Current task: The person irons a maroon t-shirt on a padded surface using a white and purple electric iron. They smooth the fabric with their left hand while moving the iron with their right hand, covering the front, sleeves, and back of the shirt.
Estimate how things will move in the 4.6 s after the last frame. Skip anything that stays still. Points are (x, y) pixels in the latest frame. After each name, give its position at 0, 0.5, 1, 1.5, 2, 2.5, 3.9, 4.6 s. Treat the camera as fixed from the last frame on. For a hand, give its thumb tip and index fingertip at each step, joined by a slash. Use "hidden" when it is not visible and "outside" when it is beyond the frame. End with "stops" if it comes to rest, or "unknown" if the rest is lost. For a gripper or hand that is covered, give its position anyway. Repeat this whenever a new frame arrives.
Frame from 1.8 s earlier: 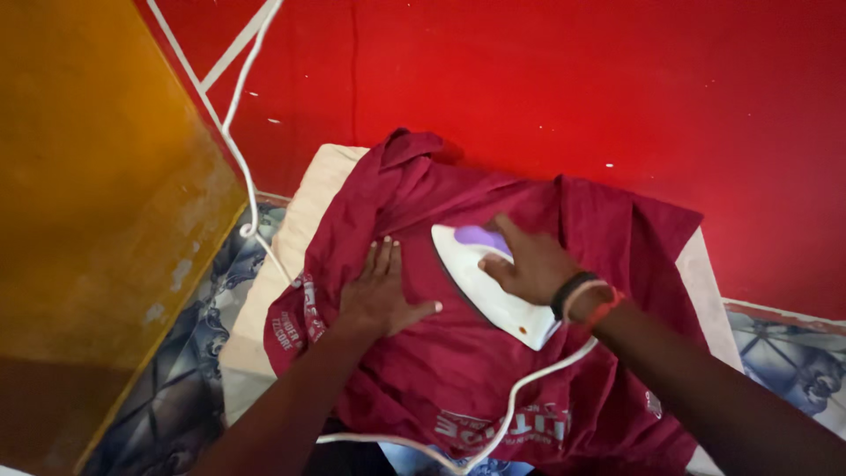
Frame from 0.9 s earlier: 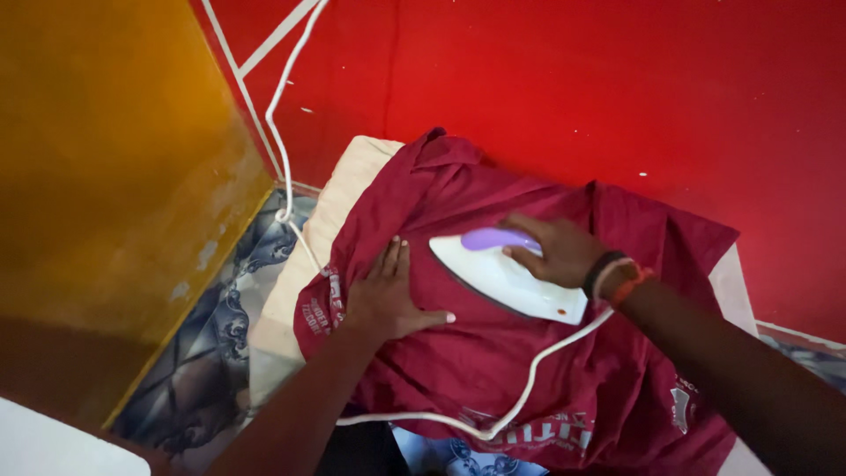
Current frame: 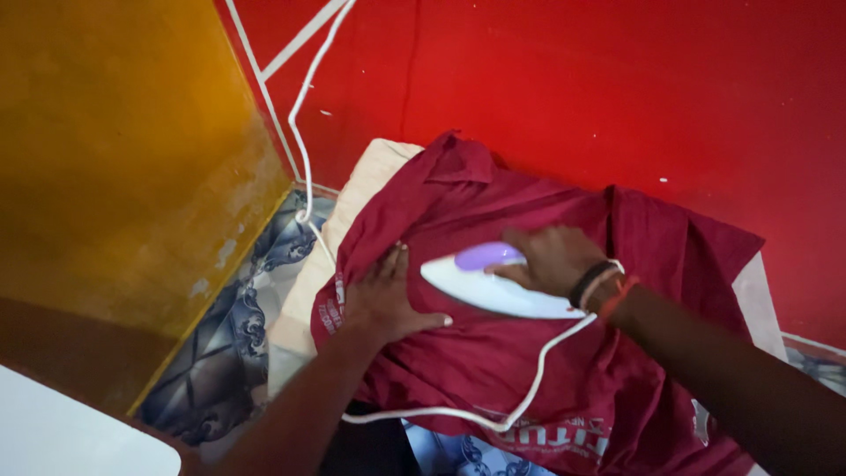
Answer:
white and purple electric iron: (502, 283) (496, 271) (486, 265) (493, 287) (500, 269) (496, 291) (518, 285) (513, 262)
right hand: (493, 266)/(509, 236) (486, 260)/(499, 234) (473, 253)/(494, 227) (490, 282)/(498, 248) (489, 254)/(507, 230) (493, 287)/(507, 258) (515, 278)/(530, 251) (500, 243)/(526, 222)

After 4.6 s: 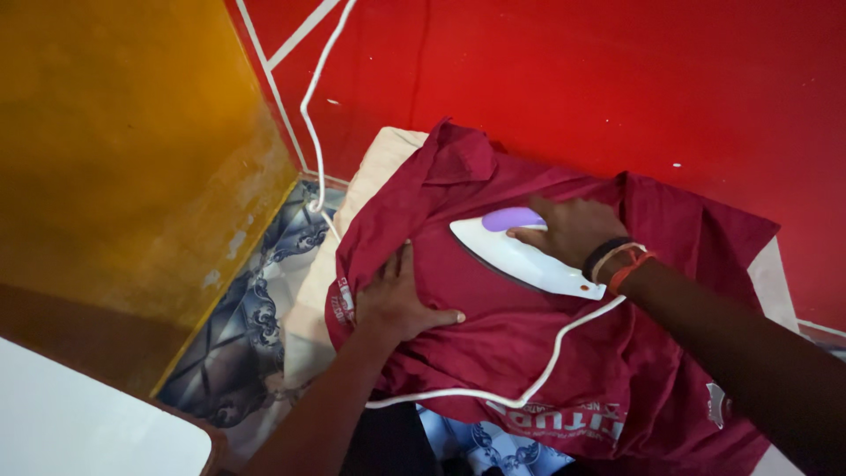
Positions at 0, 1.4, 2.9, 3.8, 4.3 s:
white and purple electric iron: (525, 254) (504, 281) (596, 216) (785, 314) (777, 360)
left hand: (459, 324)/(402, 239) (461, 323)/(404, 238) (492, 295)/(461, 220) (545, 268)/(524, 213) (500, 203)/(493, 193)
right hand: (512, 235)/(537, 214) (499, 273)/(515, 242) (600, 192)/(618, 179) outside outside/(842, 366)

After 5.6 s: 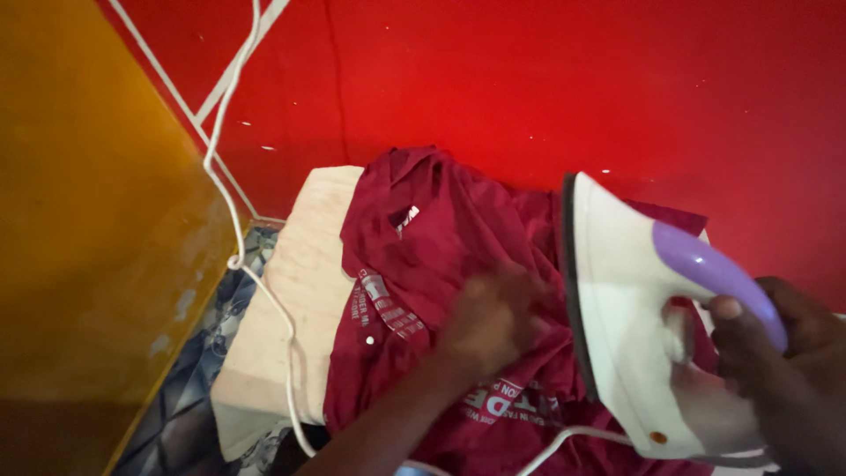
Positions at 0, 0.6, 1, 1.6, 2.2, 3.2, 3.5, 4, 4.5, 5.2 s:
white and purple electric iron: (650, 324) (662, 294) (592, 279) (592, 267) (631, 273) (619, 248) (595, 249) (590, 271) (593, 278) (612, 276)
maroon printed t-shirt: (496, 311) (492, 302) (485, 315) (470, 318) (475, 314) (482, 321) (479, 321) (477, 312) (475, 314) (473, 296)
left hand: (535, 323)/(528, 306) (486, 328)/(484, 316) (418, 298)/(427, 306) (359, 280)/(353, 290) (393, 197)/(379, 206) (443, 314)/(432, 313) (405, 258)/(408, 257) (414, 206)/(412, 206) (418, 219)/(416, 222) (418, 237)/(392, 178)
right hand: (720, 303)/(712, 314) (736, 270)/(712, 280) (646, 247)/(633, 264) (640, 256)/(627, 265) (694, 266)/(675, 282) (704, 239)/(676, 255) (673, 230)/(648, 246) (656, 256)/(633, 259) (660, 265)/(633, 267) (687, 261)/(660, 267)

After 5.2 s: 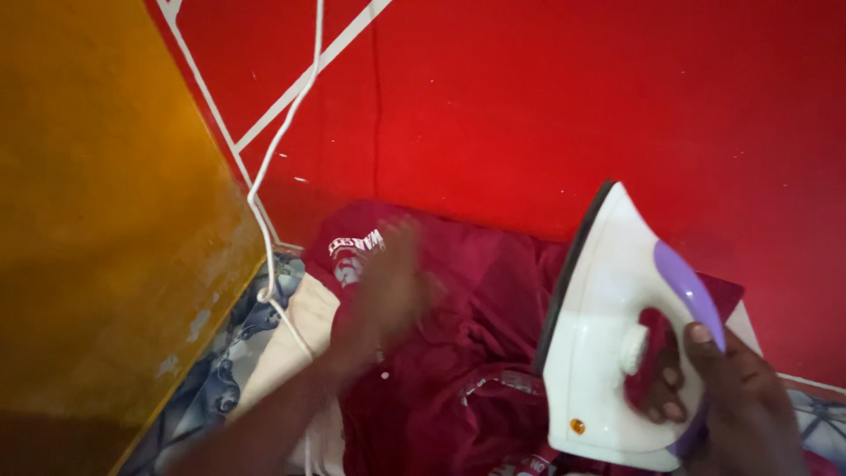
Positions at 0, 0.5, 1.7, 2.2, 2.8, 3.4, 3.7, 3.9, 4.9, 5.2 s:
white and purple electric iron: (621, 337) (762, 321) (619, 328) (593, 312) (588, 314) (580, 344) (591, 341) (594, 366) (599, 351) (557, 339)
maroon printed t-shirt: (482, 344) (500, 352) (503, 338) (509, 344) (510, 352) (522, 354) (516, 360) (519, 352) (513, 333) (497, 332)
left hand: (433, 279)/(414, 222) (591, 469)/(590, 429) (402, 337)/(356, 300) (394, 325)/(384, 318) (449, 394)/(446, 395) outside (439, 332)/(426, 328) (432, 249)/(426, 222) (444, 234)/(422, 203) (387, 237)/(368, 240)
right hand: (697, 331)/(670, 333) (697, 340)/(669, 345) (684, 305)/(670, 318) (650, 286)/(635, 303) (632, 288)/(625, 306) (606, 317)/(596, 330) (619, 315)/(601, 322) (625, 339)/(611, 347) (640, 343)/(625, 341) (580, 312)/(572, 325)

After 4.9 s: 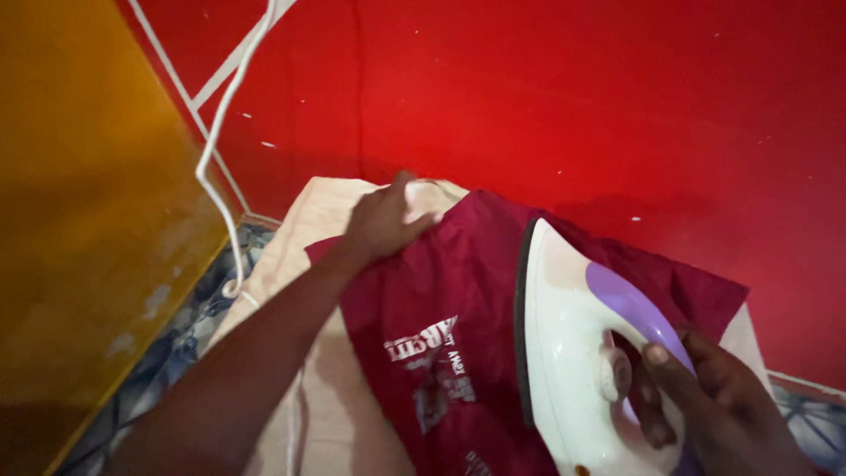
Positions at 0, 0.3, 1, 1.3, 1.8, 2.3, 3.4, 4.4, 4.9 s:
white and purple electric iron: (598, 357) (555, 343) (520, 356) (530, 378) (550, 317) (501, 320) (461, 283) (475, 323) (454, 283)
maroon printed t-shirt: (502, 331) (485, 329) (478, 340) (480, 333) (480, 362) stops
left hand: (431, 220)/(408, 185) (368, 221)/(347, 223) (401, 229)/(392, 223) (423, 208)/(421, 200) (461, 336)/(447, 266) (444, 342)/(405, 259) (426, 337)/(380, 265) stops
right hand: (643, 351)/(624, 346) (584, 316)/(572, 328) (521, 321)/(534, 331) (537, 356)/(548, 358) (559, 294)/(573, 307) (501, 287)/(516, 287) (450, 246)/(452, 223) (467, 284)/(469, 259) (446, 245)/(447, 222)

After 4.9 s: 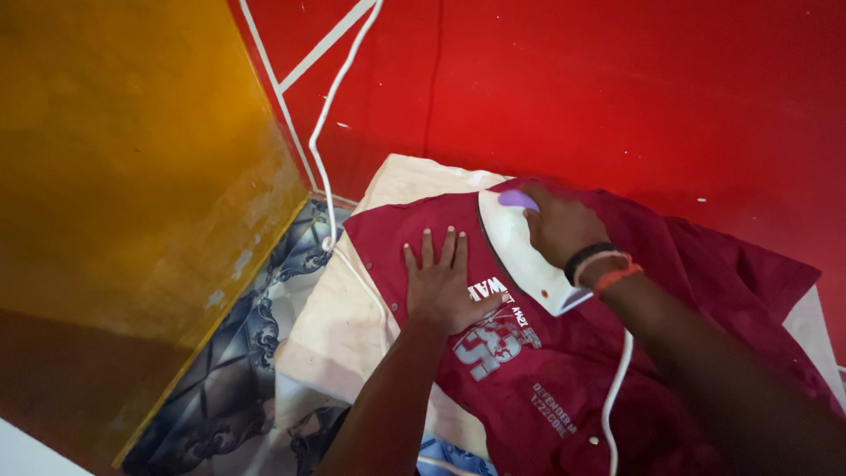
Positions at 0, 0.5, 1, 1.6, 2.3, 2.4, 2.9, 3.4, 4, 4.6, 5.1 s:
white and purple electric iron: (531, 251) (538, 259) (554, 297) (550, 286) (502, 242) (496, 242) (474, 235) (473, 237) (490, 246) (496, 248) (497, 244)
left hand: (504, 301)/(458, 232) (502, 305)/(458, 236) (501, 306)/(458, 236) (504, 306)/(460, 241) (449, 246)/(399, 210) (437, 234)/(392, 206) (425, 250)/(395, 207) (430, 257)/(395, 208) (443, 269)/(397, 203) (438, 271)/(392, 201) (436, 269)/(389, 200)
right hand: (527, 214)/(526, 192) (533, 223)/(534, 205) (552, 260)/(551, 232) (549, 255)/(548, 226) (500, 219)/(488, 187) (494, 220)/(482, 189) (468, 209)/(456, 177) (467, 210)/(457, 179) (489, 222)/(479, 189) stops

